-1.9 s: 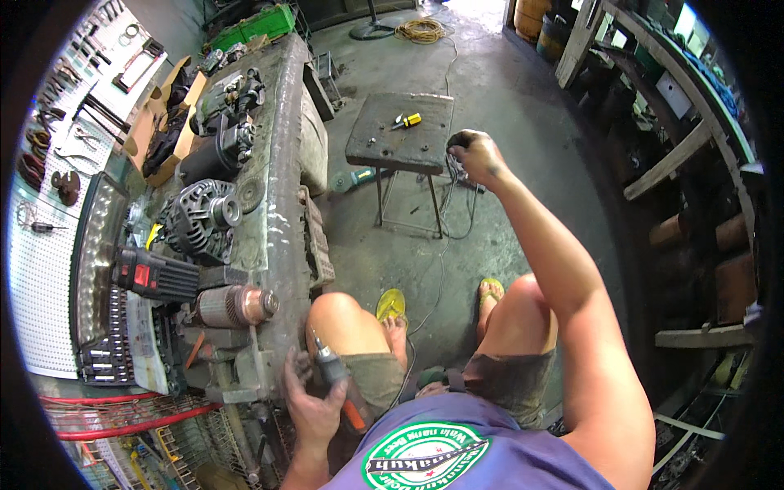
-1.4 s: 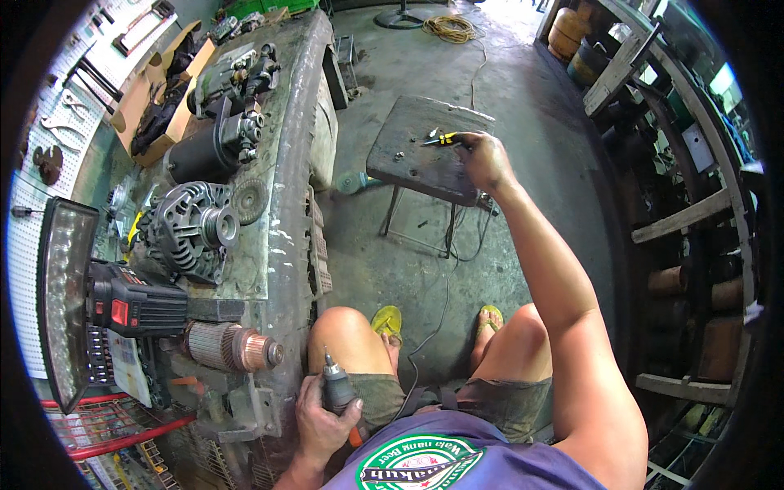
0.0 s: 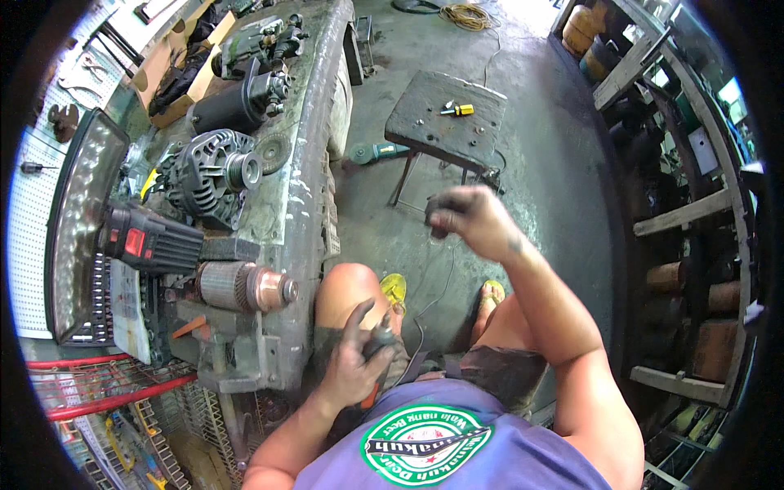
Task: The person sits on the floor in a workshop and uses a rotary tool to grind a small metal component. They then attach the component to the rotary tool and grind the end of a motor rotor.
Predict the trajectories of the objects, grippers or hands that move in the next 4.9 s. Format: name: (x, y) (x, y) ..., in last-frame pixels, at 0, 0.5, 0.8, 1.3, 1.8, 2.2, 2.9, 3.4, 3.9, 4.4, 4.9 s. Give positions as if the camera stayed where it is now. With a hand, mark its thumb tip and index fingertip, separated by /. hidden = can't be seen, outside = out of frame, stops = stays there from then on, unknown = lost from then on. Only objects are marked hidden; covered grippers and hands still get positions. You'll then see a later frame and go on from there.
grey and orange rotary tool: (377, 355) (408, 374) (410, 380) (411, 378) (399, 406) (401, 400) (391, 385) (389, 379) (389, 377) (399, 368) (412, 344)
small metal washer: hidden (434, 330) (441, 335) (442, 334) (417, 384) (421, 374) (418, 320) (415, 310) (414, 309) hidden hidden
left hand: (392, 350)/(380, 319) (426, 373)/(423, 334) (429, 380)/(424, 341) (430, 379)/(430, 344) (409, 413)/(420, 380) (413, 409)/(422, 373) (413, 346)/(418, 311) (411, 338)/(414, 306) (411, 334)/(415, 305) (429, 309)/(434, 312) (439, 298)/(440, 305)
right hand: (433, 219)/(433, 216) (443, 338)/(437, 321) (448, 350)/(436, 328) (446, 347)/(436, 332) (427, 402)/(415, 387) (431, 391)/(422, 377) (425, 323)/(419, 318) (423, 317)/(421, 306) (423, 316)/(420, 305) (452, 295)/(447, 282) (428, 133)/(427, 122)

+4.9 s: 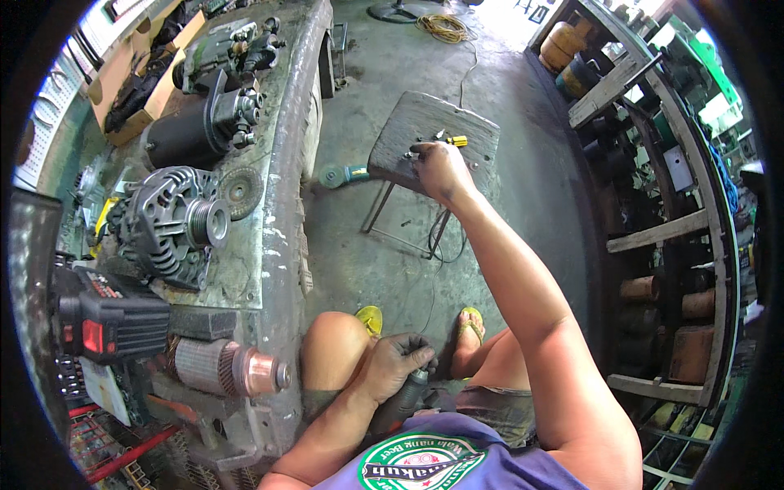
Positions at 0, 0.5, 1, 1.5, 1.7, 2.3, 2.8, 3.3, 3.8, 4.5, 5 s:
grey and orange rotary tool: (408, 398) (408, 402) (404, 402) (406, 441) (411, 453) (413, 467) (412, 464) (412, 462) (413, 461) (419, 469) (414, 462)
small reddish cutting disc: hidden hidden hidden (445, 394) (450, 407) (453, 424) (452, 422) (449, 416) (451, 417) (453, 429) (439, 423)
left hand: (434, 351)/(433, 355) (438, 356)/(440, 355) (433, 354)/(435, 353) (432, 399)/(436, 385) (438, 414)/(441, 399) (442, 431)/(446, 417) (442, 427)/(447, 412) (438, 425)/(441, 410) (441, 423)/(445, 409) (448, 437)/(446, 416) (435, 423)/(432, 413)
right hand: (415, 165)/(413, 151) (393, 166)/(410, 163) (444, 213)/(439, 201) (454, 392)/(455, 385) (460, 412)/(464, 407) (458, 426)/(463, 422) (457, 427)/(463, 424) (454, 418)/(456, 414) (459, 418)/(461, 416) (462, 428)/(470, 423) (457, 436)/(467, 418)

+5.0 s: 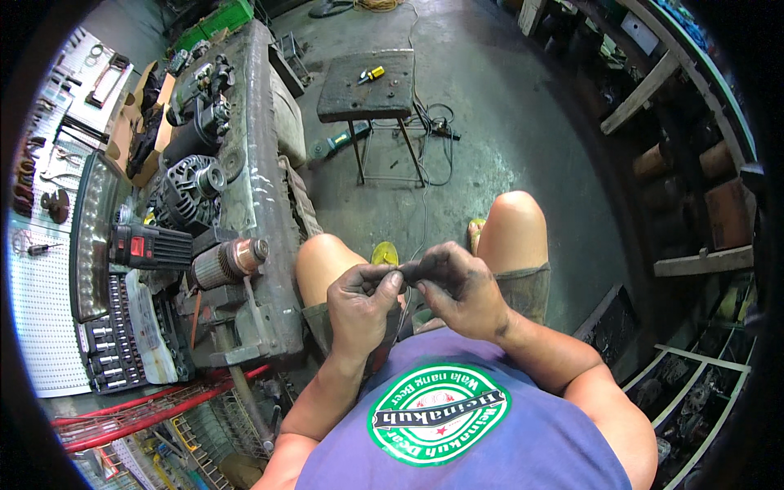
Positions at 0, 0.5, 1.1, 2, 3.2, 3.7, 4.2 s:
grey and orange rotary tool: (391, 328) (377, 302) (377, 286) (425, 340) (433, 340) (432, 340) (427, 335)
small reddish cutting disc: (403, 279) hidden hidden (461, 331) (474, 329) (471, 327) (464, 321)
left hand: (396, 277)/(394, 270) (387, 254)/(391, 253) (387, 259)/(391, 256) (458, 337)/(452, 324) (472, 342)/(468, 325) (470, 340)/(464, 325) (463, 336)/(458, 321)
right hand: (418, 285)/(419, 261) (418, 100)/(415, 94) (403, 85)/(405, 81) (471, 334)/(467, 324) (476, 327)/(467, 321) (472, 323)/(467, 319) (475, 323)/(469, 312)

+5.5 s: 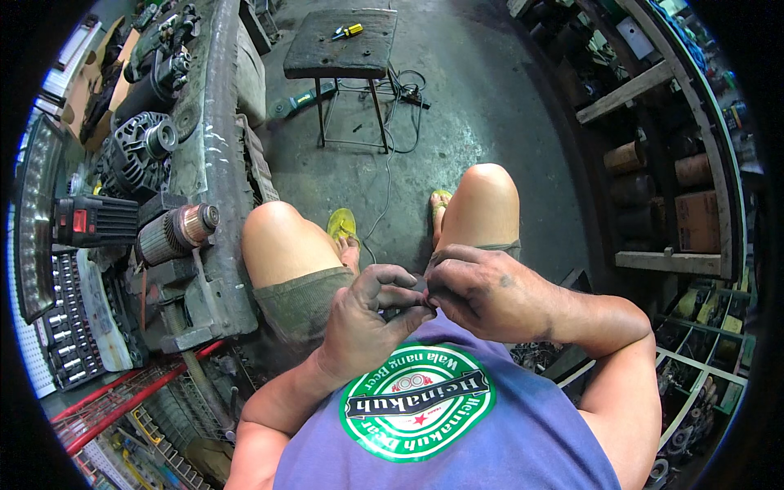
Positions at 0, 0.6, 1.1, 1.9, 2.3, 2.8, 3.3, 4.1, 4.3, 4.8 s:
grey and orange rotary tool: (391, 314) (386, 312) (386, 311) (382, 307) (349, 262) (331, 238) (381, 266) (425, 300) stops
small reddish cutting disc: (429, 301) (426, 300) (423, 294) (416, 289) (377, 248) (354, 225) (413, 260) (453, 297) stops
silver screwdriver bit: (338, 31) (338, 31) (338, 31) (338, 31) (338, 31) (372, 83) (431, 190) (485, 286) stops
left hand: (428, 313)/(407, 280) (424, 311)/(411, 280) (424, 311)/(412, 281) (415, 305)/(411, 273) (381, 262)/(376, 239) (357, 235)/(354, 220) (411, 270)/(409, 253) (452, 309)/(450, 288) stops
right hand: (434, 305)/(437, 292) (433, 305)/(433, 289) (436, 307)/(437, 293) (420, 298)/(430, 287) (369, 110)/(374, 105) (340, 42)/(336, 39) (433, 200)/(426, 187) (479, 296)/(476, 280) stops

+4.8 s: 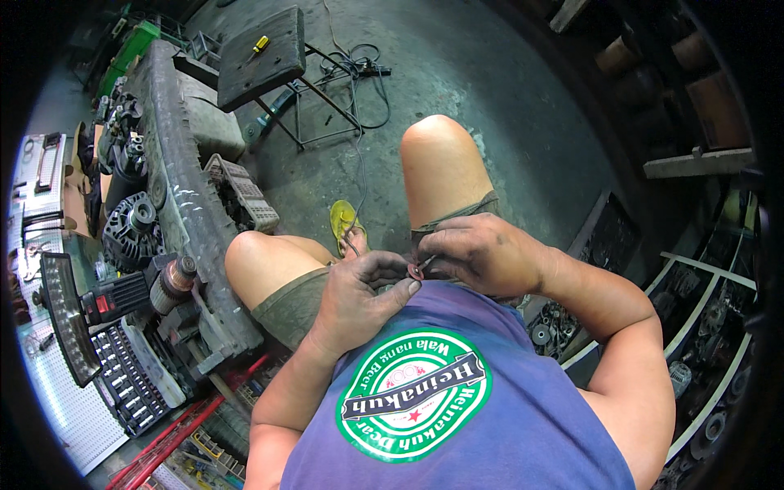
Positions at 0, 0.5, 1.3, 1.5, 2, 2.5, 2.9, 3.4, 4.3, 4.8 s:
small reddish cutting disc: (415, 272) (415, 273) (407, 272) (408, 271) (403, 273) stops
silver screwdriver bit: (428, 262) (433, 263) (420, 264) (417, 264) (410, 264) (411, 257) (411, 255) hidden hidden hidden
right hand: (436, 272)/(426, 259) (431, 274)/(424, 265) (420, 266)/(415, 257) (414, 265)/(407, 255) (418, 268)/(406, 256) (418, 267)/(410, 253) (412, 265)/(404, 250) (412, 260)/(407, 250) (413, 266)/(410, 258) (415, 264)/(413, 255)

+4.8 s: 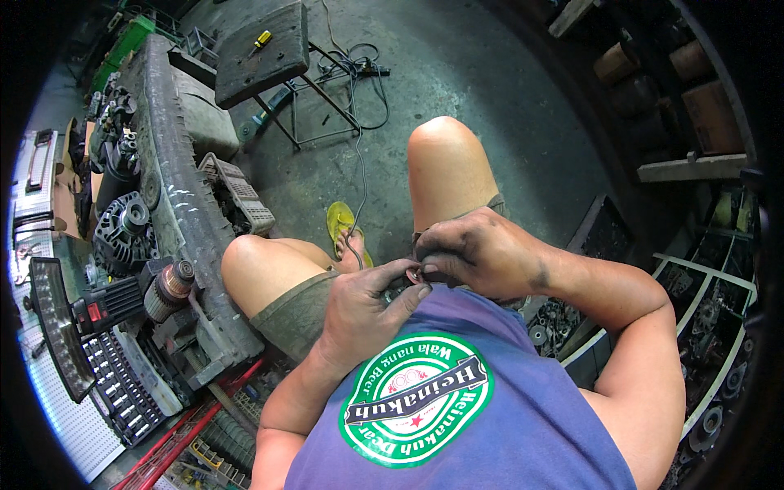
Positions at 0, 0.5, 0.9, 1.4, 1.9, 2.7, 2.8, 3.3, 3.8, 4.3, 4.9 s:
grey and orange rotary tool: (391, 293) (384, 290) (386, 288) (392, 292) (389, 291) (380, 293) (374, 294) (357, 294) (319, 286) (373, 298) (378, 287)
small reddish cutting disc: (414, 276) (407, 269) (408, 270) (415, 274) (412, 274) (403, 261) (396, 259) (379, 241) (320, 228) (411, 268) (411, 270)
silver screwdriver bit: hidden (424, 259) (418, 262) (425, 266) (425, 262) (413, 257) (406, 255) (388, 238) (374, 211) (421, 255) (427, 259)
left hand: (425, 290)/(418, 268) (420, 283)/(414, 263) (419, 284)/(413, 262) (426, 288)/(418, 266) (424, 288)/(416, 265) (406, 295)/(395, 272) (402, 297)/(386, 272) (375, 308)/(360, 271) (341, 271)/(341, 264) (399, 306)/(398, 288) (407, 279)/(410, 274)
right hand: (431, 269)/(427, 260) (429, 268)/(422, 253) (419, 260)/(421, 255) (429, 259)/(427, 257) (431, 273)/(417, 265) (418, 259)/(423, 256) (411, 254)/(419, 252) (392, 233)/(404, 236) (380, 210)/(387, 212) (431, 263)/(418, 248) (436, 266)/(425, 253)

